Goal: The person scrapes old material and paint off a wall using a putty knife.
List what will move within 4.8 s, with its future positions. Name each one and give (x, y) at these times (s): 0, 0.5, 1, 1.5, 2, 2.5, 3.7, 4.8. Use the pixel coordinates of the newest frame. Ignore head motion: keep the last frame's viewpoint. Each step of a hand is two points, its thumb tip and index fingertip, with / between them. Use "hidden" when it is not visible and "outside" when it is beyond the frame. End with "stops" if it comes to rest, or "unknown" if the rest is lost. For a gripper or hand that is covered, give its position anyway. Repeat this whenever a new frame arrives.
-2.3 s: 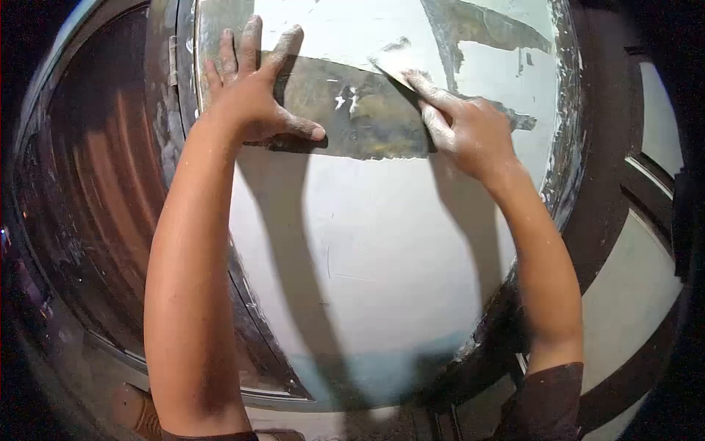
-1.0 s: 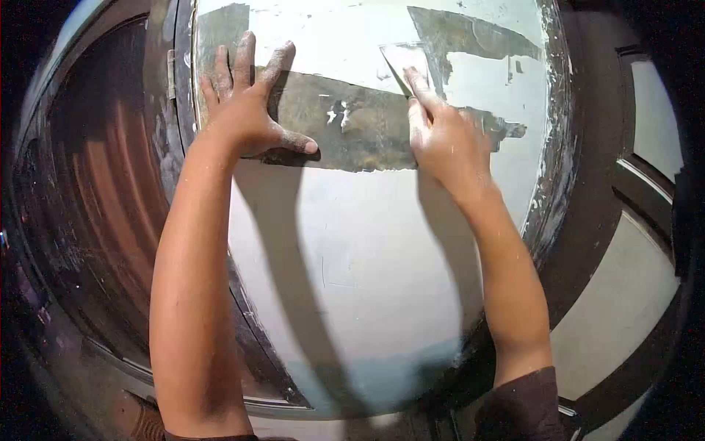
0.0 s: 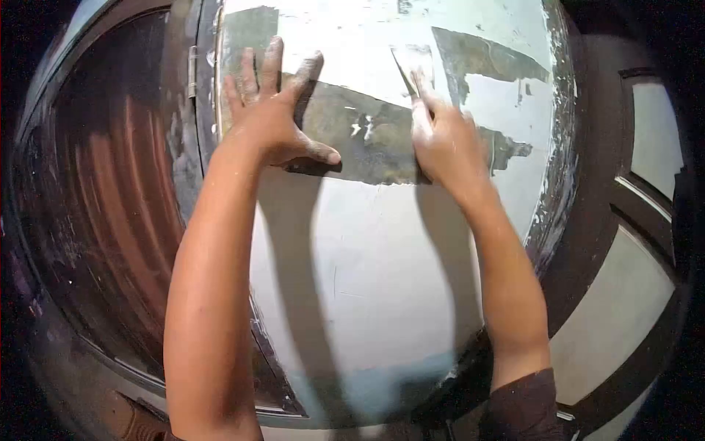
metal putty knife: (420, 77) (413, 28) (419, 28) (404, 60) (394, 57) (393, 34) (392, 25) (416, 78)
right hand: (420, 106)/(417, 82) (413, 51)/(410, 50) (418, 53)/(416, 34) (406, 89)/(403, 82) (396, 85)/(394, 79) (391, 66)/(393, 65) (389, 50)/(392, 47) (416, 108)/(420, 102)

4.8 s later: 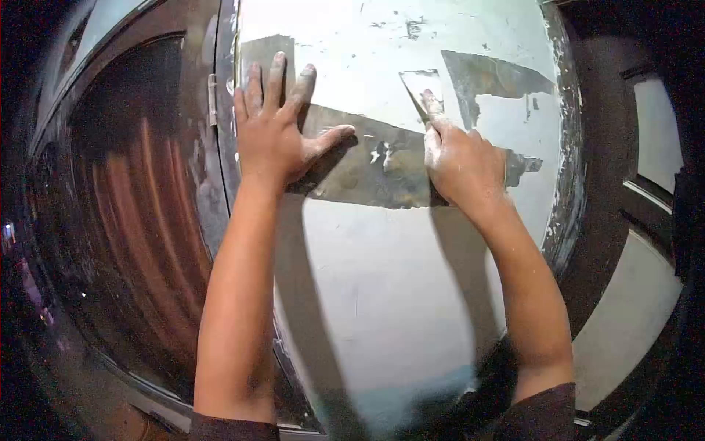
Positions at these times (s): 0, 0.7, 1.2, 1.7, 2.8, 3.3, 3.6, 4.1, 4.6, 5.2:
metal putty knife: (428, 103) (427, 82) (436, 98) (431, 113) (426, 70) (419, 88) (410, 57) (411, 63) (377, 51) (293, 118)
left hand: (346, 131)/(315, 65) (337, 125)/(309, 71) (331, 125)/(309, 72) (332, 124)/(308, 72) (327, 121)/(307, 73) (329, 123)/(306, 73) (329, 120)/(306, 75) (370, 75)/(353, 73) (383, 80)/(376, 71) (289, 170)/(298, 142)
right hand: (430, 133)/(433, 126) (429, 114)/(431, 118) (441, 128)/(438, 105) (434, 143)/(430, 122) (430, 97)/(431, 97) (421, 120)/(421, 85) (413, 85)/(419, 89) (416, 117)/(428, 79) (442, 114)/(432, 79) (423, 125)/(429, 81)

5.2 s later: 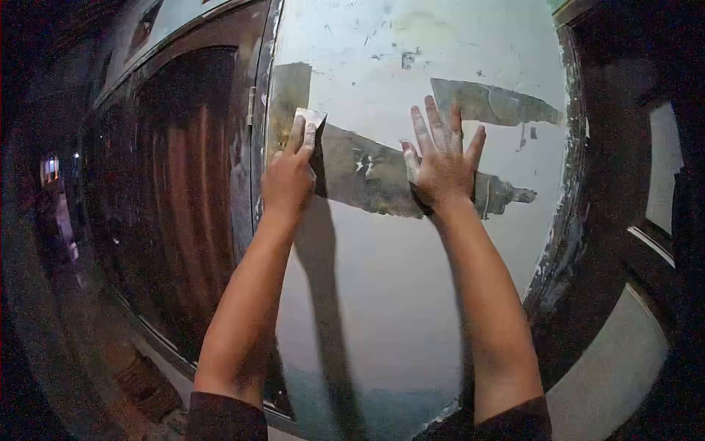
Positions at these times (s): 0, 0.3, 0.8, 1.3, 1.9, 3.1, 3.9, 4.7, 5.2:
metal putty knife: (305, 129) (294, 134) (295, 135) (293, 128) (294, 121) (296, 102) (298, 87) (295, 138) (295, 127)
left hand: (296, 167)/(308, 147) (286, 174)/(301, 134) (290, 172)/(303, 142) (290, 169)/(299, 133) (290, 159)/(297, 141) (293, 134)/(299, 117) (294, 117)/(297, 104) (293, 177)/(301, 152) (296, 163)/(301, 137)
right hand: (407, 144)/(415, 106) (394, 141)/(399, 104) unknown

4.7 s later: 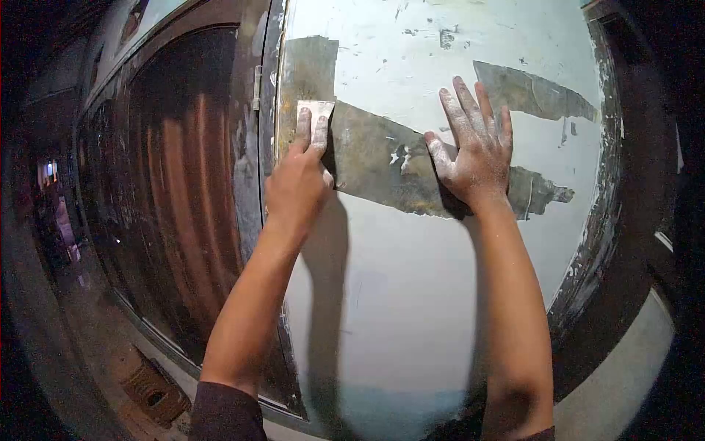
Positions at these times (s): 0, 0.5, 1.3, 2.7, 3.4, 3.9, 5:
metal putty knife: (313, 123) (313, 110) (316, 96) (318, 72) (318, 114) (321, 94) (321, 70)
left hand: (311, 171)/(320, 141) (315, 154)/(320, 123) (313, 134)/(319, 111) (318, 107)/(321, 90) (320, 158)/(323, 136) (326, 131)/(326, 115) (321, 101)/(323, 88)

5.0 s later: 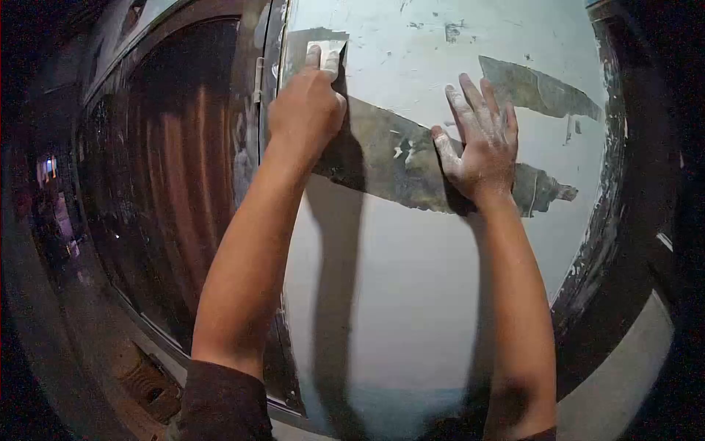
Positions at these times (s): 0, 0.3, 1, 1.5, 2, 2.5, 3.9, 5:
metal putty knife: (324, 62) (316, 120) (325, 108) (323, 99) (325, 87) (326, 81) (326, 105) (334, 58)
left hand: (324, 93)/(326, 80) (319, 165)/(320, 143) (323, 157)/(328, 135) (321, 145)/(327, 130) (323, 128)/(327, 109) (324, 124)/(325, 106) (323, 149)/(327, 129) (336, 89)/(338, 75)

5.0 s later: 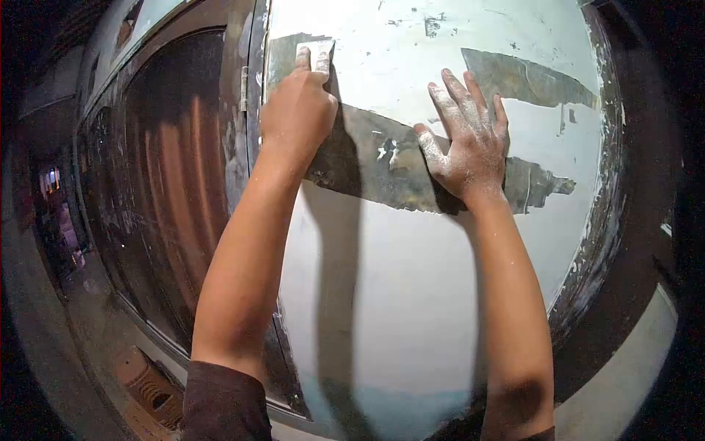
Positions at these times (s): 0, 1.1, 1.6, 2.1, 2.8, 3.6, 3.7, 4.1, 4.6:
metal putty knife: (314, 63) (310, 115) (311, 103) (313, 80) (310, 127) (313, 102) (313, 99) (315, 83) (311, 88)
left hand: (317, 94)/(319, 79) (314, 160)/(317, 144) (311, 145)/(315, 125) (313, 117)/(317, 100) (316, 169)/(318, 151) (317, 144)/(319, 123) (317, 141)/(317, 121) (316, 119)/(318, 103) (314, 126)/(319, 112)

